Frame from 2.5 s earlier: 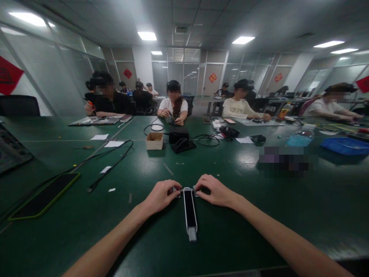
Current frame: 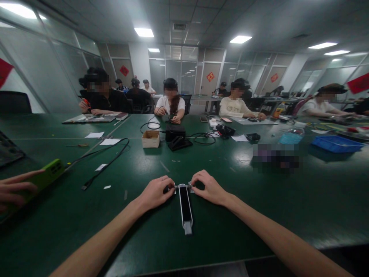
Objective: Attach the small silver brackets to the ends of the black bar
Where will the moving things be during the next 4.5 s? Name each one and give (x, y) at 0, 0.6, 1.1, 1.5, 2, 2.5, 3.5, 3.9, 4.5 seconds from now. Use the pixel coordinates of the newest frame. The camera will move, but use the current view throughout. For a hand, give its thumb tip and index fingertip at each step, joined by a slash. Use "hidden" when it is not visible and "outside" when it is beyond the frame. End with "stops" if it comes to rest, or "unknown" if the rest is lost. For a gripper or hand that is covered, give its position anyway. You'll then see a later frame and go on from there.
left hand: (173, 189)/(174, 189) (173, 189)/(174, 190) (172, 188)/(174, 189) (172, 184)/(173, 185) (182, 187)/(183, 187) (171, 192)/(172, 190) (171, 191)/(173, 189) (172, 189)/(172, 189) (171, 187)/(173, 190)
right hand: (193, 188)/(193, 187) (193, 186)/(191, 185) (202, 177)/(199, 172) (198, 179)/(197, 180) (185, 187)/(180, 183) (194, 189)/(191, 187) stops

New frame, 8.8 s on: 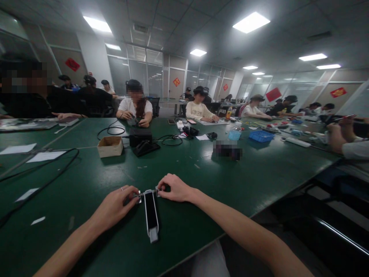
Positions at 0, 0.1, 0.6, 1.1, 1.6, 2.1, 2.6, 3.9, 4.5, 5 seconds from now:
left hand: (139, 198)/(139, 196) (138, 198)/(139, 197) (139, 198)/(139, 196) (138, 198)/(139, 196) (139, 199)/(139, 198) (138, 196)/(138, 197) (132, 194)/(134, 193) (137, 196)/(141, 197) (127, 192)/(129, 194) (126, 191)/(128, 192)
right hand: (159, 194)/(159, 190) (159, 194)/(159, 190) (159, 194)/(159, 190) (158, 193)/(158, 190) (158, 193)/(158, 190) (159, 192)/(160, 189) (163, 186)/(161, 185) (158, 192)/(157, 190) (165, 179)/(162, 180) (161, 179)/(159, 181)

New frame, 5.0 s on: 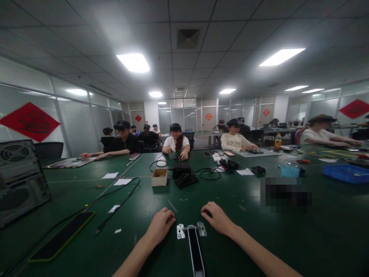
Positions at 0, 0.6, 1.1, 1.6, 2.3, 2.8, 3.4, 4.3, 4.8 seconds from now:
black bar with silver frame: (195, 249) (195, 249) (195, 254) (199, 241) (199, 242) (206, 240) (209, 230) (212, 217) (228, 206)
left hand: (173, 219)/(175, 221) (172, 220)/(175, 220) (174, 220)/(176, 217) (183, 233)/(185, 231) (184, 235)/(186, 232) (183, 235)/(184, 228) (186, 229)/(185, 218) (197, 213)/(199, 209) (202, 207)/(200, 203)
right hand: (203, 213)/(202, 215) (205, 213)/(202, 214) (190, 237)/(194, 230) (191, 236)/(194, 225) (192, 235)/(195, 225) (198, 231)/(200, 225) (202, 212)/(199, 218) (207, 217)/(208, 214) (218, 194)/(222, 197)

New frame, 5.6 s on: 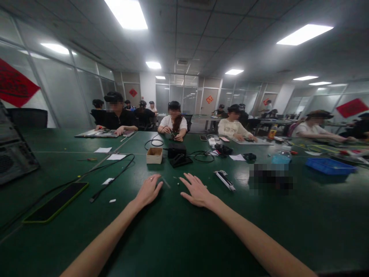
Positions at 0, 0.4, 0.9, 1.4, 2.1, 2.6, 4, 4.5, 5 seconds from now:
black bar with silver frame: (225, 181) (225, 181) (225, 181) (225, 178) (234, 175) (201, 186) (232, 172) stops
left hand: (162, 182)/(162, 177) (153, 185)/(153, 180) (155, 188)/(156, 184) (154, 188)/(155, 185) (156, 188)/(155, 185) (179, 191)/(177, 183) (220, 174)/(217, 171) unknown
right hand: (183, 193)/(182, 178) (192, 175)/(191, 173) (184, 179)/(192, 173) (221, 178)/(226, 177) (233, 172)/(231, 177) (200, 185)/(199, 181) (229, 172)/(232, 171) stops

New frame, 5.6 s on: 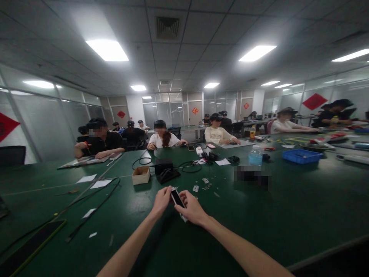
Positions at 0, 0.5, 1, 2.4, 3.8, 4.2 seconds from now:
black bar with silver frame: (179, 202) (156, 226) (160, 227) stops
left hand: (174, 185)/(175, 194) (156, 204)/(157, 212) (157, 210)/(161, 208) stops
right hand: (177, 207)/(178, 198) (251, 177)/(260, 173) (264, 178)/(268, 176) (264, 178)/(268, 178) (264, 183)/(268, 177) (269, 182)/(276, 176)

